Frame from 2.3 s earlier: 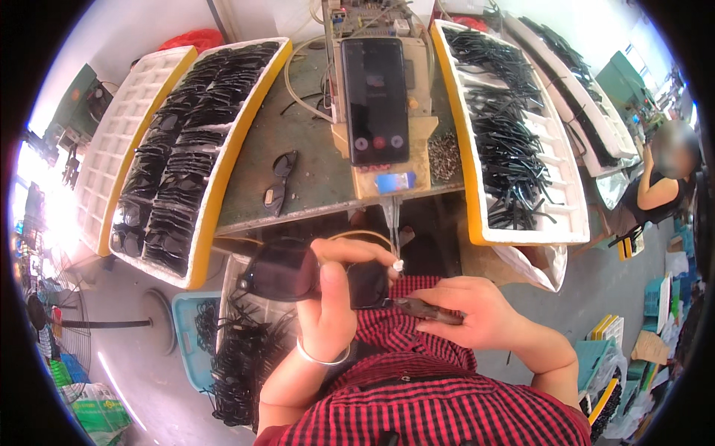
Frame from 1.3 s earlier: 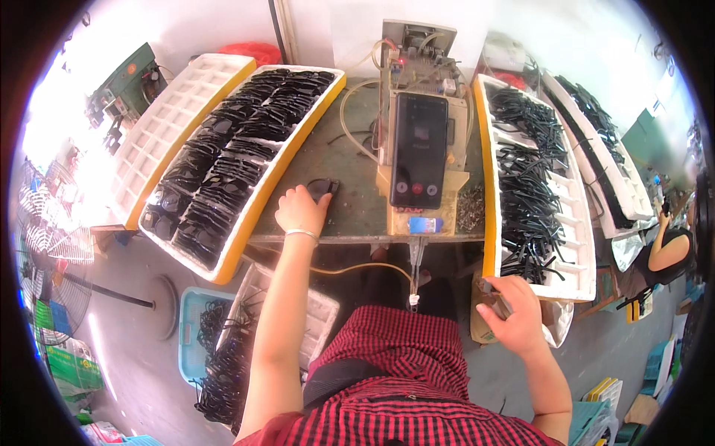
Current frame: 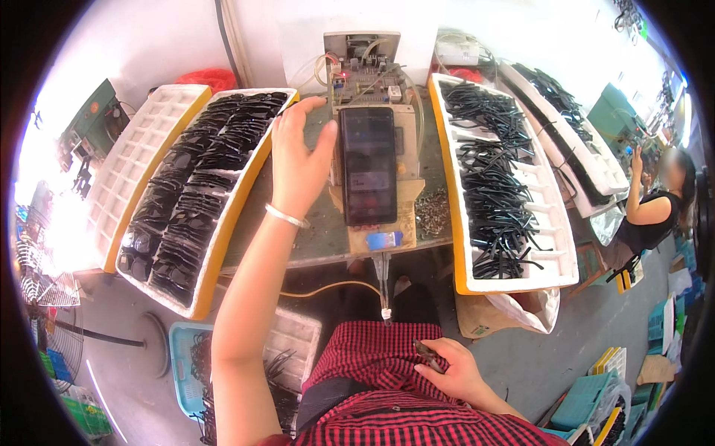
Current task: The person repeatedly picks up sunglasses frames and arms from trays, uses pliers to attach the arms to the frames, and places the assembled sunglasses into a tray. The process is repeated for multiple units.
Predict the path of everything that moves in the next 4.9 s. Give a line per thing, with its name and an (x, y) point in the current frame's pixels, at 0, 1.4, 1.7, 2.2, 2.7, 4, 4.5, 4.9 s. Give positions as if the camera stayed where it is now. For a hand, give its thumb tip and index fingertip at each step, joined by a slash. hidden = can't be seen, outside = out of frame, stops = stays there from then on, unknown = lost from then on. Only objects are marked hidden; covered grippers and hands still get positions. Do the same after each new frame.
metal pliers: (428, 356) (434, 353) (430, 355) (437, 358) (439, 363) (452, 354) (423, 357) (434, 313)
black sunglasses front: hidden hidden hidden hidden hidden (332, 382) (354, 360) (353, 328)
black temple arm: hidden hidden hidden hidden hidden hidden (398, 363) (420, 317)
left hand: (332, 123)/(322, 103) (329, 138)/(310, 107) (356, 207)/(318, 156) (292, 242)/(243, 209) (238, 363)/(236, 361) (342, 372)/(356, 369) (375, 363)/(377, 338) (362, 318)/(374, 312)
right hand: (420, 368)/(424, 345) (423, 364)/(429, 342) (421, 365)/(426, 343) (424, 368)/(426, 348) (439, 369)/(423, 355) (418, 372)/(418, 341) (408, 354)/(409, 355) (414, 320)/(410, 319)

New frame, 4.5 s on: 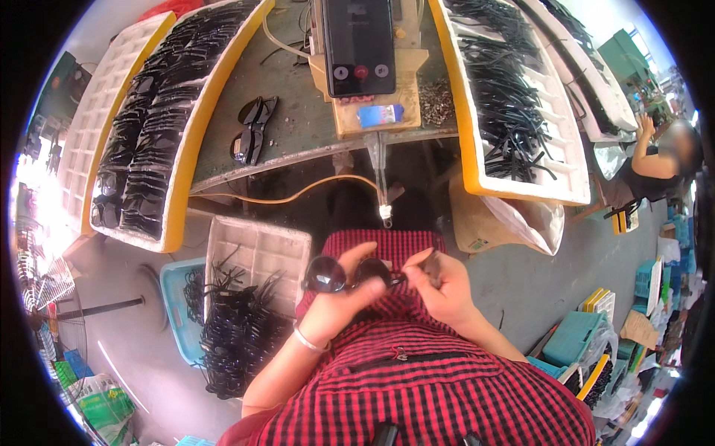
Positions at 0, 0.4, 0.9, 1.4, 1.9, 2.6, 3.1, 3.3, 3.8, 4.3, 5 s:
metal pliers: (430, 269) (440, 215) (446, 218) (450, 219) (451, 220) (452, 221) (447, 228) (445, 253) (516, 124) (472, 172) (400, 240)
black sunglasses front: (349, 275) (345, 235) (341, 222) (340, 223) (338, 224) (338, 223) (335, 236) (335, 263) (319, 254) (243, 222) (256, 204)
black temple arm: (400, 278) (423, 221) (435, 210) (435, 214) (436, 215) (435, 217) (427, 231) (416, 261) (499, 113) hidden hidden
left hand: (373, 278)/(374, 247) (354, 223)/(368, 216) (351, 208)/(367, 201) (353, 209)/(367, 202) (351, 209)/(366, 202) (350, 208)/(366, 201) (343, 224)/(363, 218) (336, 248)/(366, 239) (319, 234)/(345, 227) (207, 192)/(292, 204) (252, 171)/(321, 179)
right hand: (412, 266)/(413, 266) (416, 223)/(412, 223) (423, 214)/(417, 212) (423, 217)/(416, 214) (424, 219)/(415, 215) (424, 220)/(416, 216) (422, 231)/(413, 229) (433, 248)/(418, 249) (517, 103)/(504, 107) (457, 181)/(447, 150) (422, 246)/(409, 212)

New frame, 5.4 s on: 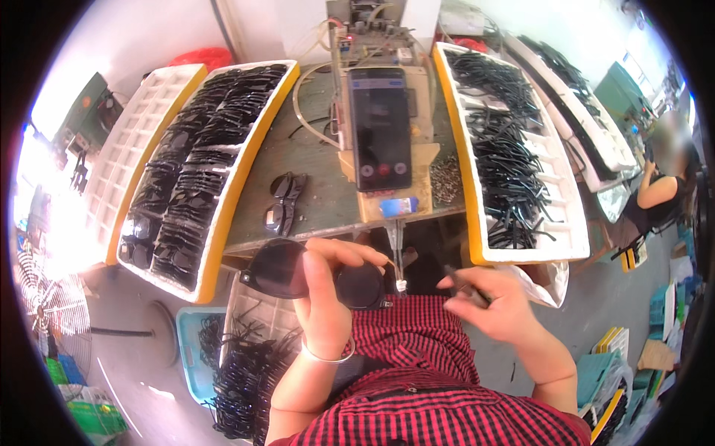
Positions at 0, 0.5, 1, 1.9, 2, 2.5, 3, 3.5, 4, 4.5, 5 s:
metal pliers: (467, 290) (416, 303) (421, 302) (428, 305) (429, 305) (470, 189) (493, 231) (452, 343) (446, 332) (484, 344) (442, 339)
black sunglasses front: (316, 278) (301, 272) (313, 278) (356, 319) (354, 317) (266, 258) (274, 186) (271, 202) stops
black sunglasses front: hidden hidden hidden hidden hidden hidden hidden hidden hidden (261, 334) (379, 344)
left hand: (301, 249)/(349, 261) (287, 243)/(340, 253) (305, 252)/(355, 257) (367, 278)/(383, 269) (370, 282)/(385, 270) (270, 228)/(286, 224) (277, 197)/(259, 187) (237, 277)/(232, 274) (244, 326)/(242, 328) (260, 344)/(263, 344) (353, 359)/(361, 349)
right hand: (448, 306)/(450, 277) (430, 309)/(416, 275) (440, 310)/(428, 277) (425, 338)/(414, 315) (426, 338)/(414, 320) (476, 205)/(476, 189) (479, 246)/(485, 216) (455, 342)/(437, 330) (447, 346)/(433, 326) (468, 361)/(473, 342) (422, 337)/(426, 329)

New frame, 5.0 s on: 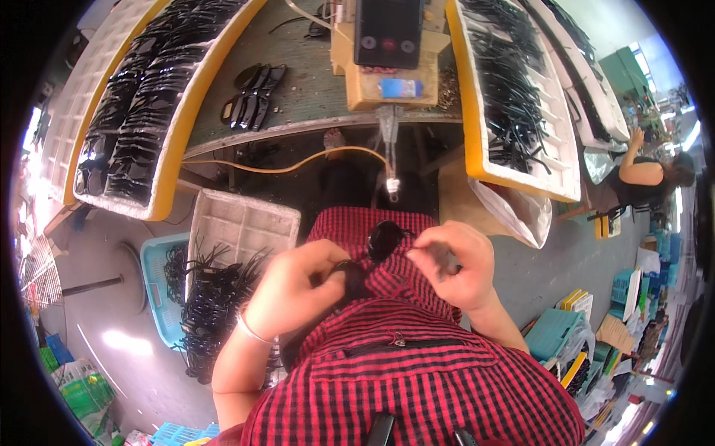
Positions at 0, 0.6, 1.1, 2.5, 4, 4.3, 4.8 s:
metal pliers: (442, 256) (451, 197) (467, 188) (470, 192) (532, 182) (534, 99) (435, 249)
black sunglasses front: (366, 260) (343, 219) (349, 197) (346, 197) (288, 231) (338, 216) (259, 197)
black temple arm: hidden (428, 210) (439, 196) (441, 198) (506, 184) hidden hidden
left hand: (335, 279)/(344, 266) (369, 213)/(377, 200) (359, 177)/(382, 182) unknown
right hand: (418, 253)/(424, 243) (423, 208)/(422, 208) (439, 191)/(437, 187) (444, 194)/(440, 188) (521, 174)/(511, 172) (542, 86)/(529, 89) (455, 250)/(447, 203)

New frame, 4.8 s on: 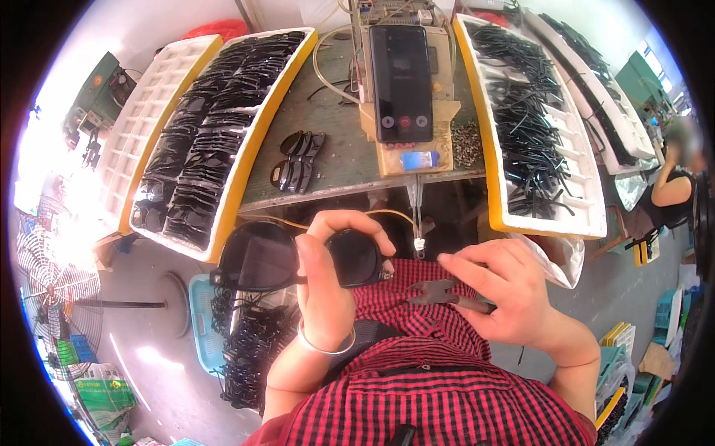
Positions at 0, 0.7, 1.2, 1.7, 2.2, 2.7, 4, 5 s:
metal pliers: (445, 295) (432, 284) (512, 200) (510, 151) (488, 278) (478, 287) stops
black sunglasses front: (302, 258) (312, 265) (297, 260) (241, 188) (289, 149) (302, 145) (191, 107) hidden
left hand: (293, 229)/(369, 230) (310, 240)/(386, 232) (315, 225)/(358, 223) (257, 190)/(255, 183) (293, 150)/(276, 149) (311, 159)/(282, 142) (179, 116)/(183, 101) (172, 157)/(183, 132)
right hand: (466, 296)/(452, 258) (454, 295)/(441, 261) (502, 228)/(503, 190) (513, 172)/(513, 143) (478, 298)/(485, 273) (468, 305)/(472, 280) (468, 305)/(473, 285) (469, 292)/(475, 291)

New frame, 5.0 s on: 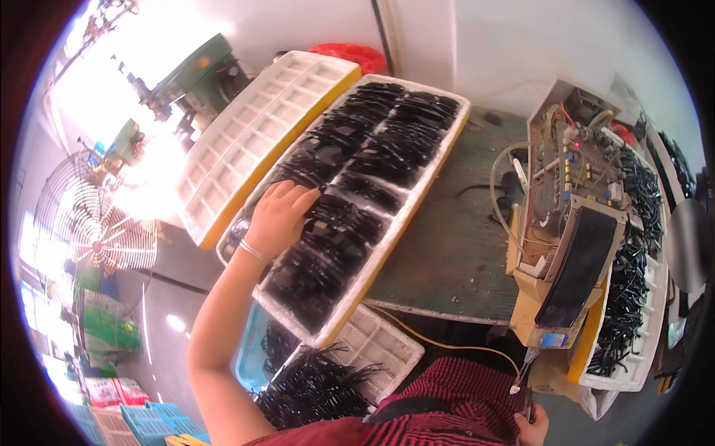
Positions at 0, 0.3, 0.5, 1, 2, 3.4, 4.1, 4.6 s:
left hand: (295, 215)/(317, 195) (281, 270)/(298, 251) (322, 230)/(339, 213) (328, 210)/(346, 189) (281, 302)/(304, 277) (323, 285)/(310, 258) (274, 359)/(271, 357) (321, 345)/(309, 362)
right hand: (520, 412)/(525, 411) (515, 415)/(524, 404) (515, 414)/(526, 401) (520, 423)/(529, 415) (520, 417)/(525, 409) (525, 414)/(531, 406) (537, 413)/(540, 404) (530, 417)/(535, 408)

